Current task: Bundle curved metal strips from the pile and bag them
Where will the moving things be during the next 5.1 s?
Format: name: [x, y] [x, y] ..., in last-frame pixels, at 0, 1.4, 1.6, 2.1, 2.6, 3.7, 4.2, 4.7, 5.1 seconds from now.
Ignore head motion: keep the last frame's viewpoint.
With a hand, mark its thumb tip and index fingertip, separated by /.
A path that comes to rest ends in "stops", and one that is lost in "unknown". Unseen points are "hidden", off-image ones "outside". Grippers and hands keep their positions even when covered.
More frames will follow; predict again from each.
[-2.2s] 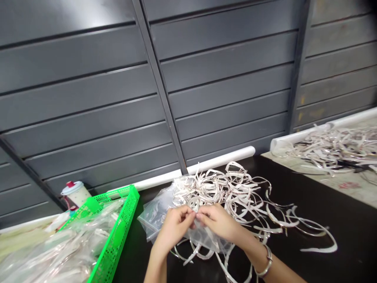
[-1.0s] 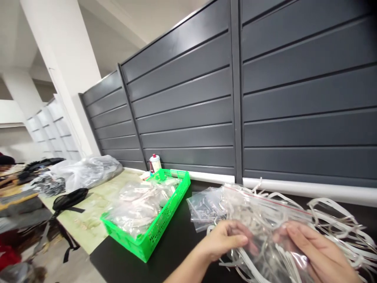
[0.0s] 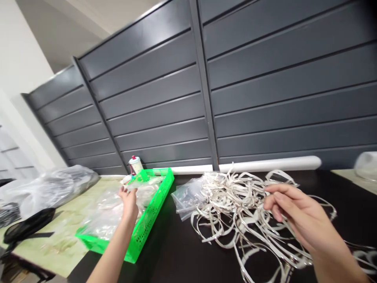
tangled pile of curved metal strips: [247, 208] [245, 204] [244, 199] [237, 198] [237, 201] [236, 200] [231, 201] [233, 201] [237, 201]
left hand: [136, 186]/[125, 182] outside [246, 227]/[258, 226] [224, 209]/[226, 200] [220, 206]/[223, 202] [220, 207]/[220, 197] [219, 206]/[219, 197] [221, 207]/[217, 195] [218, 207]/[218, 199]
right hand: [273, 195]/[266, 191] [280, 219]/[275, 195] [278, 210]/[271, 198] [256, 187]/[251, 186] [296, 241]/[295, 214] [285, 212]/[290, 223] [257, 200]/[257, 197] [250, 222]/[246, 210] [277, 202]/[280, 183]

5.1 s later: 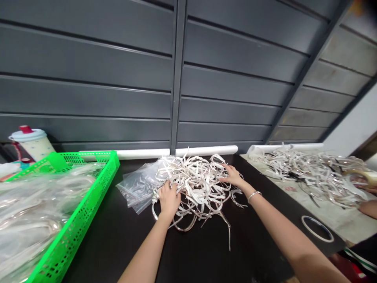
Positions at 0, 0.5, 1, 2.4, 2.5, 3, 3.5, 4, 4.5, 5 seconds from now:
tangled pile of curved metal strips: [196, 184] [192, 184] [193, 182] [192, 186] [193, 186] [190, 186] [191, 185] [207, 185] stops
left hand: [176, 192]/[176, 185] [176, 192]/[178, 184] [176, 193]/[178, 184] [177, 191]/[176, 184] [177, 191]/[176, 183] [177, 190]/[176, 184] [181, 193]/[180, 181] [190, 195]/[191, 181] [151, 204]/[141, 196] [163, 210]/[153, 199]
right hand: [219, 179]/[221, 165] [198, 175]/[194, 168] [204, 156]/[197, 153] [217, 162]/[215, 161] [216, 163]/[213, 163] [200, 169]/[195, 169] [222, 196]/[207, 194] [204, 204]/[202, 191] [205, 203]/[202, 191] [207, 197]/[202, 187]

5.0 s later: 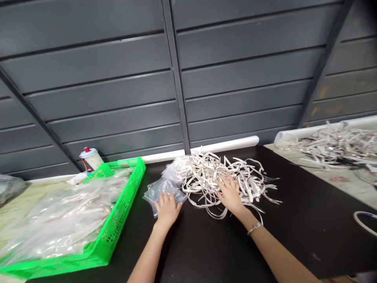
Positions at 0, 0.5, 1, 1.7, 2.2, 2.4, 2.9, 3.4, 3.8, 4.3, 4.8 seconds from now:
bundle of curved white and rose-gold strips: hidden [202, 206] [206, 204] [182, 193] [183, 191] [187, 192] [194, 191] [196, 195] [198, 196] [194, 199] [187, 197]
left hand: [180, 202]/[172, 193] [195, 205]/[202, 203] [205, 208]/[206, 201] [184, 193]/[181, 194] [180, 190]/[180, 191] [185, 192]/[187, 196] [192, 195]/[194, 198] [201, 202]/[202, 197] [199, 200]/[201, 200] [191, 196]/[192, 197] [184, 194]/[186, 196]
right hand: [220, 190]/[215, 181] [214, 204]/[209, 207] [217, 194]/[215, 199] [212, 217]/[216, 217] [219, 190]/[218, 200] [219, 189]/[216, 195] [216, 197]/[216, 197] [211, 205]/[211, 203] [208, 201]/[208, 205] [213, 195]/[211, 189] [208, 203]/[203, 204]

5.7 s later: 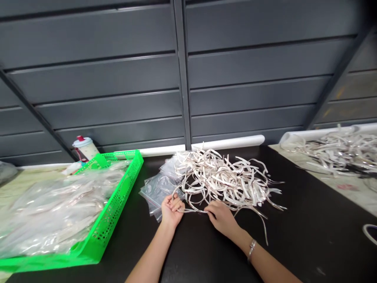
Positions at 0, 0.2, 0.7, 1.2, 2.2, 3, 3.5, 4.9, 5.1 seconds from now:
bundle of curved white and rose-gold strips: [178, 200] [175, 200] [173, 195] [176, 196] [213, 172] [210, 177] [211, 178] [169, 161] [168, 160]
curved white metal strip: hidden hidden hidden hidden hidden hidden hidden [188, 189] [200, 178]
left hand: [174, 195]/[172, 197] [174, 195]/[172, 198] [170, 194]/[169, 196] [169, 188]/[178, 189] [211, 183]/[213, 185] [213, 189]/[216, 198] [208, 186]/[219, 197] [179, 168]/[180, 177] [177, 167]/[181, 175]
right hand: [209, 211]/[204, 215] [206, 206]/[199, 205] [193, 189]/[191, 192] [185, 206]/[180, 208] [212, 174]/[210, 179] [207, 180]/[200, 188] [210, 180]/[199, 186] [196, 182]/[190, 183] [210, 167]/[206, 164]

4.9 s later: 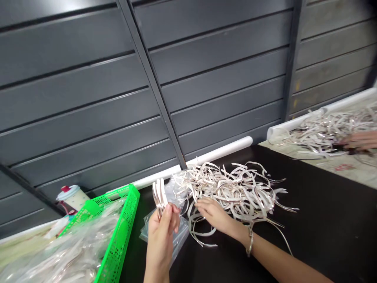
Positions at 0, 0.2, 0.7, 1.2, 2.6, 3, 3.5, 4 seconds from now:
bundle of curved white and rose-gold strips: [160, 198] [160, 197] [174, 200] [182, 203] [209, 208] [208, 209] [212, 209] [211, 211]
curved white metal strip: [193, 218] [200, 204] [189, 206] [188, 207] hidden hidden hidden hidden
left hand: [172, 205]/[177, 213] [170, 204]/[177, 210] [191, 210]/[192, 207] [181, 206]/[195, 208] [221, 230]/[222, 253] [213, 222]/[226, 253] [217, 224]/[229, 248] [212, 223]/[229, 233]
right hand: [199, 208]/[193, 210] [207, 189]/[203, 186] [205, 208]/[207, 200] [197, 228]/[203, 239] [209, 215]/[210, 214] [211, 219]/[210, 218] [208, 215]/[212, 221] [213, 208]/[214, 220]

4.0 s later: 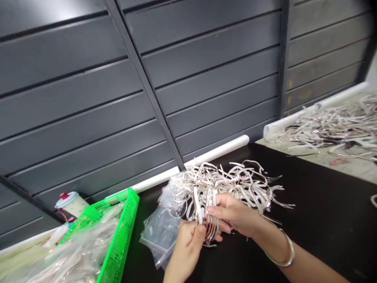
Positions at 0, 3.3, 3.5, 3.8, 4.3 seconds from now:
bundle of curved white and rose-gold strips: [206, 212] [117, 246] [118, 235] [137, 221] [185, 210]
curved white metal strip: hidden hidden [193, 246] [196, 204] [212, 239]
left hand: [206, 225]/[224, 233] [135, 267]/[153, 235] [126, 252]/[150, 231] [147, 236]/[169, 232] [202, 231]/[211, 229]

